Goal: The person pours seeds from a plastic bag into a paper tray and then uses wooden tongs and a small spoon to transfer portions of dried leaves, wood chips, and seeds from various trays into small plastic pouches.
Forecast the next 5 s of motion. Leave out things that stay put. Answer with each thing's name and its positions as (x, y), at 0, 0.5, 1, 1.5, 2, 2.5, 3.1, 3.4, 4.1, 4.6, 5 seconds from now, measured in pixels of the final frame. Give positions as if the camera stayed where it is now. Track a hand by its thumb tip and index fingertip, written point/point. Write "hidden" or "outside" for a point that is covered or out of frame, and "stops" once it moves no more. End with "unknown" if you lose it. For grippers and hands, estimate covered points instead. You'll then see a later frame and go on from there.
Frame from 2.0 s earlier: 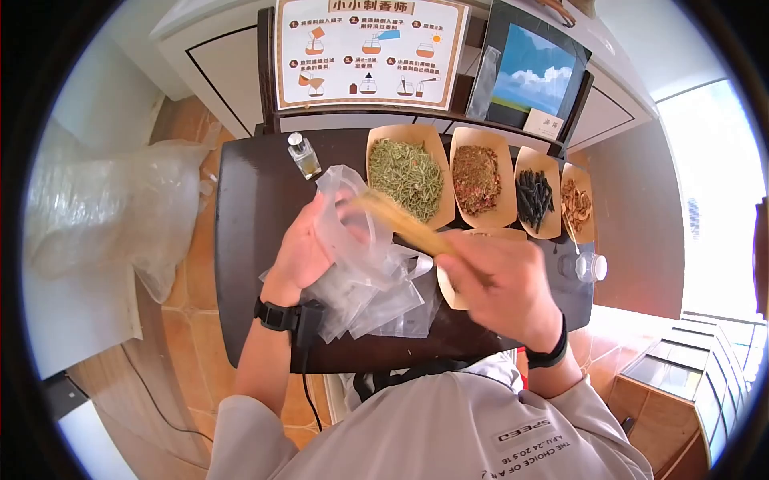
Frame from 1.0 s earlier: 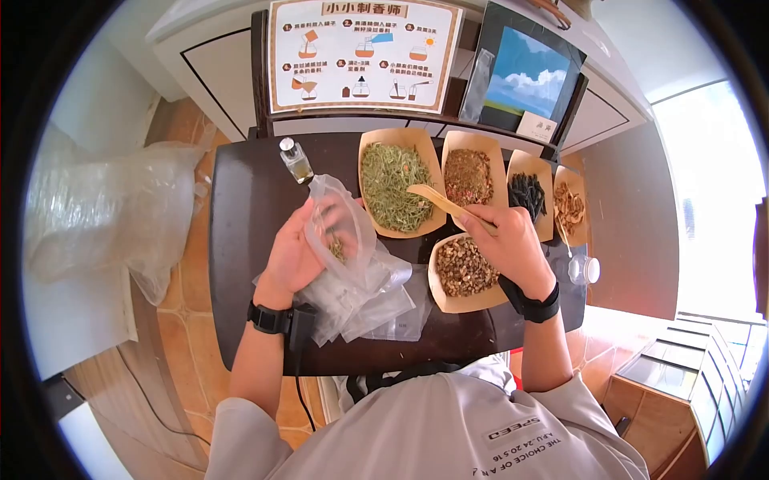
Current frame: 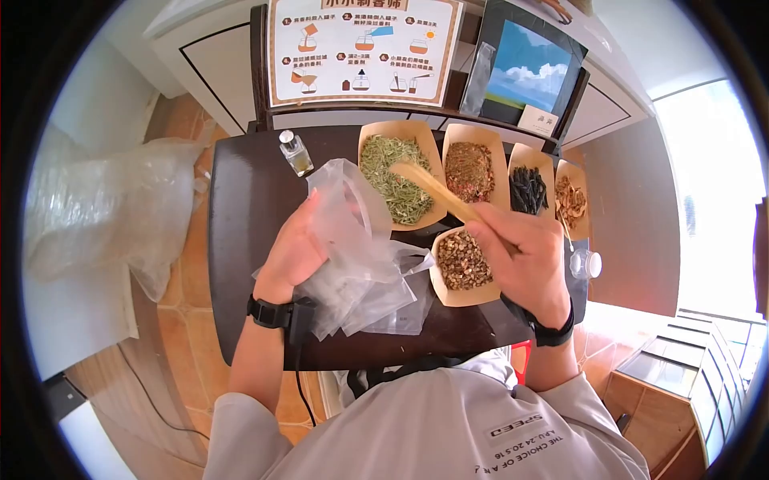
wooden tongs: (449, 200) (468, 203) (434, 213) (451, 205) (409, 222) (442, 202) (436, 202) (435, 201) (404, 232) (449, 210) (436, 212)
right hand: (473, 227)/(475, 214) (485, 218)/(487, 214) (448, 227)/(454, 230) (468, 221)/(473, 226) (433, 248)/(438, 238) (456, 213)/(463, 213) (451, 213)/(456, 216) (445, 219)/(456, 223) (427, 257)/(428, 235) (467, 221)/(468, 229) (449, 222)/(454, 229)

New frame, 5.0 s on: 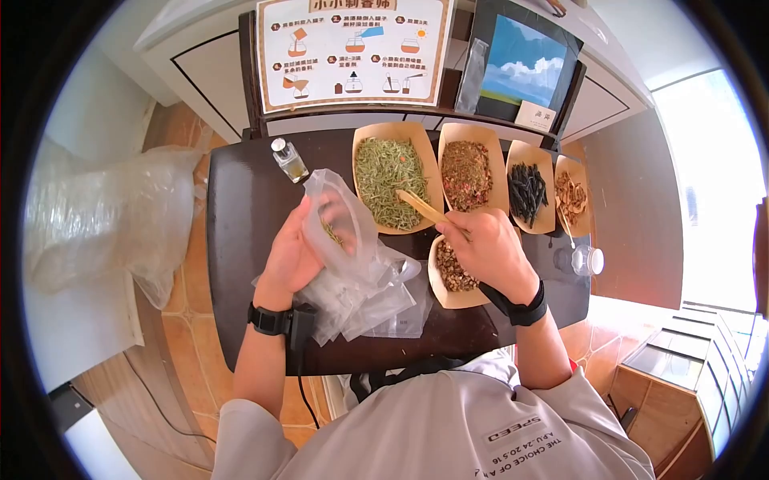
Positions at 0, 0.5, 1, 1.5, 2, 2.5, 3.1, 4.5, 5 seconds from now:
wooden tongs: (433, 215) (456, 200) (435, 226) (459, 213) (440, 221) (442, 208) (452, 218) (450, 213) (449, 202)
right hand: (446, 225)/(452, 231) (476, 217)/(483, 221) (454, 251)/(463, 245) (473, 229)/(480, 230) (458, 232)/(461, 233) (461, 229)/(466, 229) (473, 242)/(485, 247) (472, 236)/(482, 240) (464, 224)/(469, 221)

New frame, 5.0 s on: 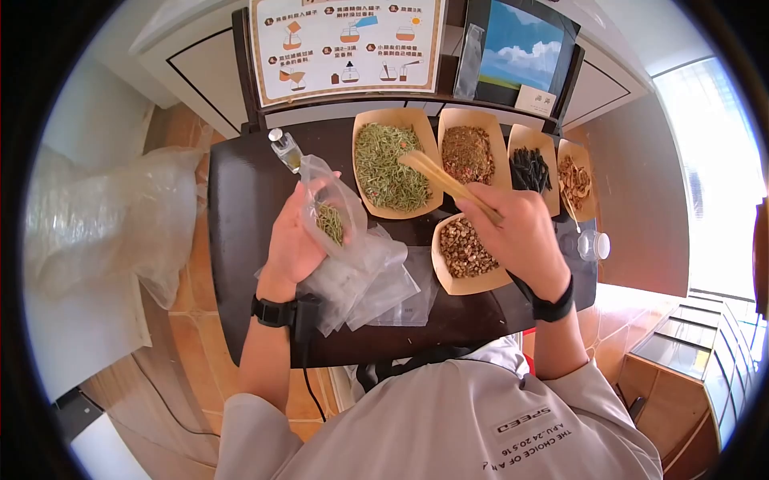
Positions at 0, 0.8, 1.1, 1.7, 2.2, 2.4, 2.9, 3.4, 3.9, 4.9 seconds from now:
wooden tongs: (449, 185) (436, 204) (429, 204) (425, 219) (447, 205) (436, 218) (446, 229) (475, 206) (464, 191) (452, 203)
clear plastic pouch with green dried leaves: (335, 218) (331, 230) (329, 228) (343, 219) (322, 222) (317, 229) (327, 249) (333, 213) (331, 222) (344, 235)
left hand: (303, 186)/(336, 175) (308, 184)/(342, 171) (308, 186)/(342, 173) (300, 182)/(341, 181) (299, 184)/(336, 179) (297, 194)/(337, 181) (309, 197)/(352, 209) (305, 162)/(345, 167) (322, 179)/(351, 170) (331, 177)/(361, 178)
right hand: (466, 207)/(471, 204) (454, 218)/(462, 222) (444, 220)/(458, 226) (449, 245)/(451, 227) (470, 228)/(475, 224) (454, 234)/(468, 236) (462, 240)/(473, 244) (493, 220)/(499, 216) (485, 206)/(485, 193) (474, 216)/(478, 220)

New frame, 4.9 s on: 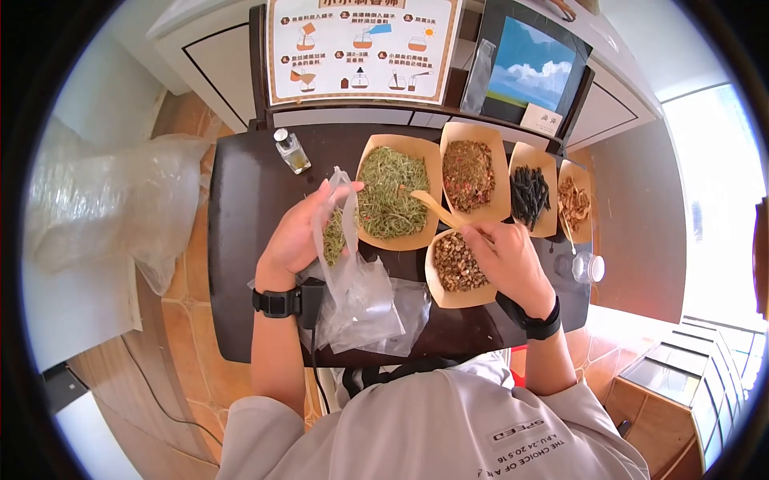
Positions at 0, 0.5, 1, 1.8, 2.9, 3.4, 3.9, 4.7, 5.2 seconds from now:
wooden tongs: (448, 217) (431, 223) (456, 221) (472, 222) (466, 221) (462, 219) (459, 225) (468, 241) (464, 235)
clear plastic pouch with green dried leaves: (340, 240) (337, 240) (358, 215) (340, 205) (341, 201) (352, 198) (351, 200) (343, 206) (361, 203)
left hand: (331, 183)/(361, 185) (319, 182)/(360, 194) (332, 161)/(326, 180) (335, 160)/(350, 176) (327, 152)/(341, 164) (344, 152)/(357, 166) (332, 148)/(344, 156) (338, 157)/(350, 164) (344, 150)/(355, 156)
right hand: (469, 231)/(473, 235) (447, 235)/(455, 240) (470, 235)/(476, 243) (476, 240)/(483, 245) (478, 244)/(480, 244) (472, 243)/(475, 240) (467, 258)/(470, 253) (475, 257)/(482, 257) (466, 256)/(479, 261)

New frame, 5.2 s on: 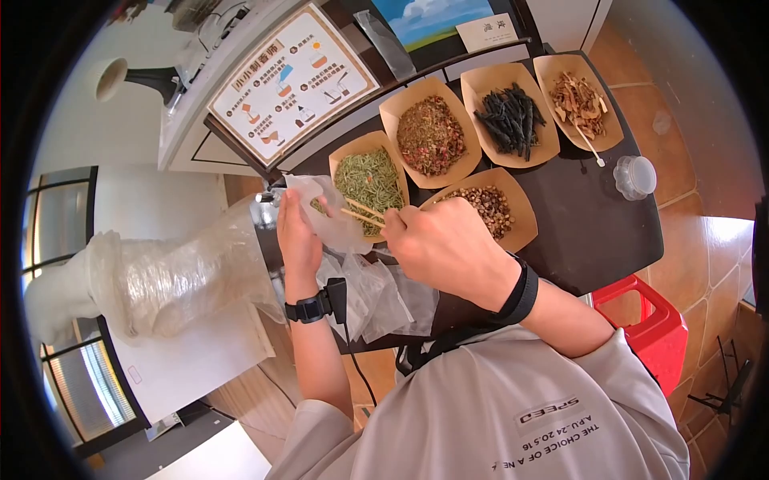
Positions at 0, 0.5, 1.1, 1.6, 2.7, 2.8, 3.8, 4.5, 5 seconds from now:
wooden tongs: (374, 217) (388, 201) (356, 234) (352, 280) (467, 226) (473, 223) (451, 241) (451, 241) (471, 225)
clear plastic pouch with green dried leaves: (328, 216) (324, 220) (324, 242) (341, 275) (319, 283) (328, 284) (343, 302) (353, 311) (340, 305)
left hand: (288, 190)/(308, 185) (287, 194)/(306, 188) (276, 226)/(295, 213) (296, 261)/(324, 248) (280, 281)/(290, 258) (278, 276)/(294, 251) (311, 291)/(345, 266) (303, 287)/(335, 255) (293, 283)/(314, 253)
right hand: (394, 234)/(411, 232) (405, 216)/(421, 213) (388, 246)/(389, 232) (364, 290)/(358, 275) (504, 240)/(502, 227) (502, 241)/(499, 225) (356, 343)/(349, 310) (384, 333)/(390, 323) (507, 232)/(505, 215)

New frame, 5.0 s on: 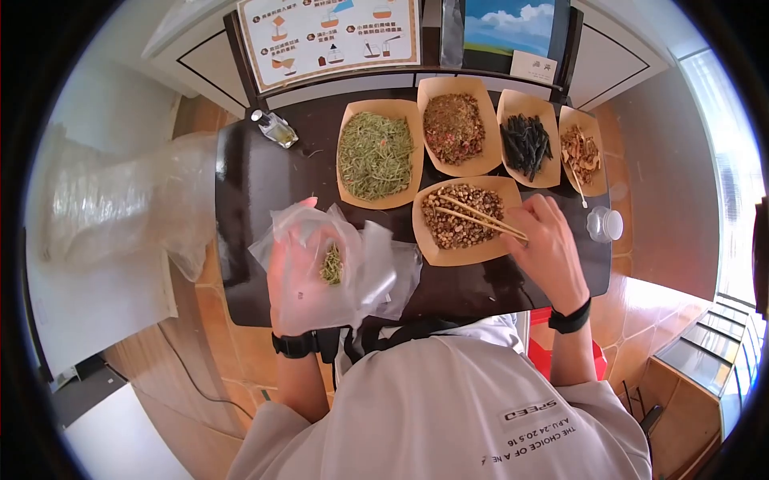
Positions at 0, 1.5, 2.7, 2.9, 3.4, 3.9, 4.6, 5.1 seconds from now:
wooden tongs: (483, 218) (419, 180) (400, 183) (405, 178) (435, 164) (394, 216) (396, 361) (413, 462)
clear plastic pouch with green dried leaves: (324, 266) (323, 232) (330, 232) (324, 223) (329, 204) (326, 218) (303, 218) (301, 217)
left hand: (276, 225)/(307, 199) (277, 200)/(318, 173) (282, 199)/(317, 175) (276, 198)/(310, 174) (271, 197)/(307, 179) (275, 206)/(308, 181) (262, 218)/(294, 185) (260, 216)/(285, 186)
right hand: (512, 234)/(517, 219) (443, 189)/(449, 177) (416, 193)/(429, 195) (423, 190)/(431, 192) (460, 179)/(469, 177) (439, 233)/(430, 203) (433, 380)/(465, 364) (474, 454)/(506, 433)

